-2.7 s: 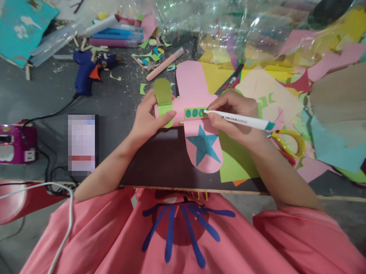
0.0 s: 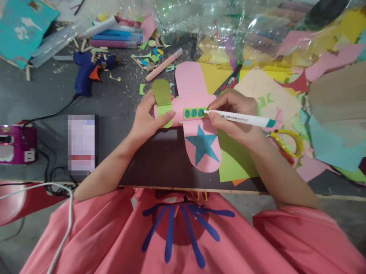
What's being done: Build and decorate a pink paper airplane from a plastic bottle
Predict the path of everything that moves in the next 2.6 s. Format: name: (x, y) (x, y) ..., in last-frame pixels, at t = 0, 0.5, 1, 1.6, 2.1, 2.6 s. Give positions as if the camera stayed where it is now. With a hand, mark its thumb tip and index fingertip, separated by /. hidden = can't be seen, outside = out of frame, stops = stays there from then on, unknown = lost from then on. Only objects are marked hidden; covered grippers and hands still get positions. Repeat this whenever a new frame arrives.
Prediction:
white marker with teal end: (240, 118) (237, 120) (250, 110) (240, 117) stops
left hand: (177, 118)/(172, 101) (177, 119)/(172, 101) (172, 113)/(171, 102) stops
right hand: (206, 116)/(214, 119) (205, 121)/(213, 124) (213, 107)/(220, 108) (206, 115)/(213, 116) (203, 119)/(212, 120) (206, 120)/(215, 123)

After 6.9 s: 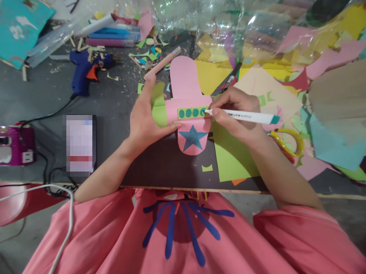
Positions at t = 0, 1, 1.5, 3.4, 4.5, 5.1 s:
pink paper and plastic bottle airplane: (189, 110) (189, 110) hidden (190, 110) (177, 68) (179, 52)
white marker with teal end: (242, 116) (244, 115) (244, 116) (237, 110) (195, 146) (223, 136)
right hand: (209, 111)/(215, 118) (210, 110)/(216, 118) (207, 114)/(217, 120) (216, 120)/(219, 103) (179, 146)/(176, 136) (205, 125)/(210, 115)

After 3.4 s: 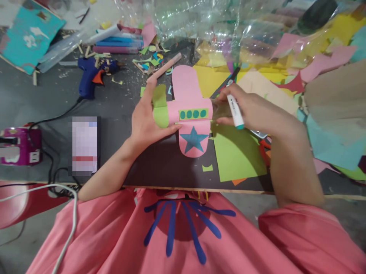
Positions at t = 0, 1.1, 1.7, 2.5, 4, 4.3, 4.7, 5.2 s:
pink paper and plastic bottle airplane: (190, 111) (178, 72) (180, 58) (195, 131) (190, 101) (192, 92) stops
white marker with teal end: (235, 111) (195, 146) (222, 135) (247, 118) (242, 112) (240, 109) (242, 108) (234, 124)
left hand: (180, 129)/(153, 77) (179, 119)/(162, 91) (167, 108)/(162, 89) (150, 91)/(151, 90) (169, 113)/(168, 94) (176, 119)/(180, 107) (183, 133)/(183, 116) (183, 135)/(185, 111)
right hand: (215, 121)/(218, 105) (180, 146)/(177, 137) (205, 125)/(209, 116) (232, 102)/(239, 94) (218, 111)/(236, 97) (220, 108)/(241, 93) (222, 105)/(244, 92) unknown

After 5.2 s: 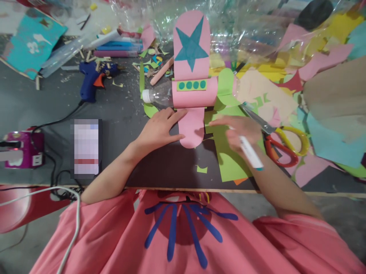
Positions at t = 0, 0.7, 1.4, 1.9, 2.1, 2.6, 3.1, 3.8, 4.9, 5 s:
white marker with teal end: (234, 123) (224, 143) (240, 129) (225, 133) (235, 130) (211, 125) (205, 124) (204, 123) stops

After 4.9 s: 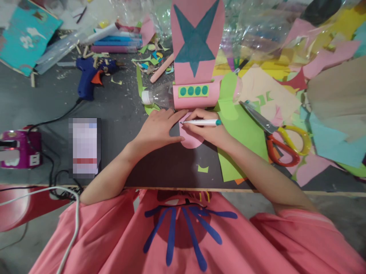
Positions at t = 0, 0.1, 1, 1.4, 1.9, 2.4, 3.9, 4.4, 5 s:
white marker with teal end: (202, 122) (203, 122) (212, 122) (217, 122) (224, 122) (226, 121) (226, 128) (224, 133) (218, 141)
right hand: (183, 126)/(188, 127) (184, 126)/(190, 127) (193, 124)/(199, 125) (198, 122)/(204, 126) (203, 121)/(206, 124) (207, 120)/(209, 122) (209, 126)/(209, 126) (205, 131)/(206, 130) (202, 137)/(202, 139)

